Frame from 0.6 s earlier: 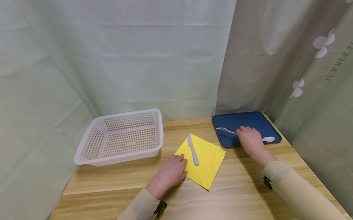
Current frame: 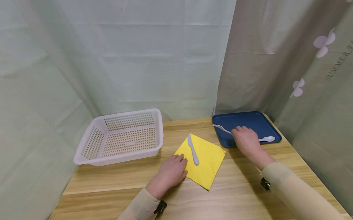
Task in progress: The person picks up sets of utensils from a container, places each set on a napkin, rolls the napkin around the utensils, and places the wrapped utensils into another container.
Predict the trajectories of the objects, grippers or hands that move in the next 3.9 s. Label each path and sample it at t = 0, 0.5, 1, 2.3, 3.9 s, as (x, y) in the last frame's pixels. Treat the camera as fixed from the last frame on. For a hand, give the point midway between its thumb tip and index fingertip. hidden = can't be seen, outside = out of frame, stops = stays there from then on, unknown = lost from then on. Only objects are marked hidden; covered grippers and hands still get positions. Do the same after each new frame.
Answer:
white plastic fork: (226, 131) (224, 130) (222, 132) (213, 135) (201, 142)
right hand: (228, 135) (225, 136) (222, 138) (211, 142) (199, 148)

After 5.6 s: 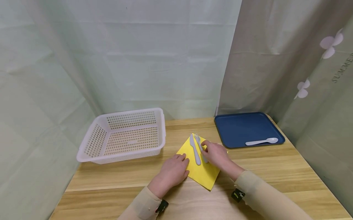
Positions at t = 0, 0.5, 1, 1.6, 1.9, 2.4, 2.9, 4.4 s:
right hand: (196, 149) (196, 149) (195, 150) (194, 154) (195, 159) stops

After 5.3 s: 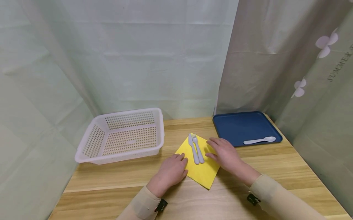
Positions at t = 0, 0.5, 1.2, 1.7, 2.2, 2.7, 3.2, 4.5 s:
right hand: (201, 150) (205, 146) (211, 143) (216, 142) (220, 141) (225, 141) (231, 141) (237, 146)

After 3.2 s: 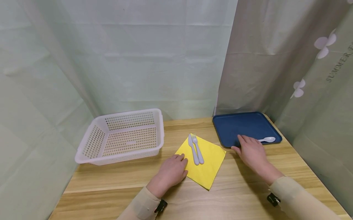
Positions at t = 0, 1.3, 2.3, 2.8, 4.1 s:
white plastic spoon: (261, 141) (263, 140) (257, 137) (249, 133) (247, 131)
right hand: (230, 142) (237, 147) (236, 145) (235, 145) (240, 136)

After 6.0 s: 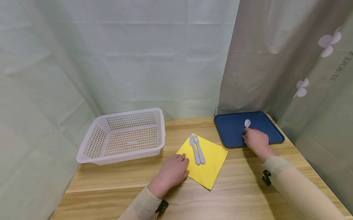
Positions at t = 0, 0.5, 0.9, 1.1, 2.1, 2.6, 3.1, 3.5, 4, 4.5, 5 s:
white plastic spoon: (247, 128) (246, 128) (245, 128) (244, 127) (236, 126) (233, 126) (230, 127) (225, 128) (221, 130) (218, 132) (215, 134)
right hand: (239, 135) (239, 135) (237, 135) (237, 134) (229, 133) (226, 134) (222, 135) (219, 136) (216, 138) (212, 140) (209, 143)

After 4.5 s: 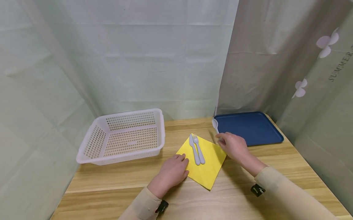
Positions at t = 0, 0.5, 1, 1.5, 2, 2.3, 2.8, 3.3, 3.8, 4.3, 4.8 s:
white plastic spoon: (217, 132) (214, 134) (211, 137) (207, 141) (205, 144) (204, 145) stops
right hand: (212, 140) (208, 143) (205, 146) (201, 150) (199, 152) (199, 153) (198, 153) (197, 152) (198, 153) stops

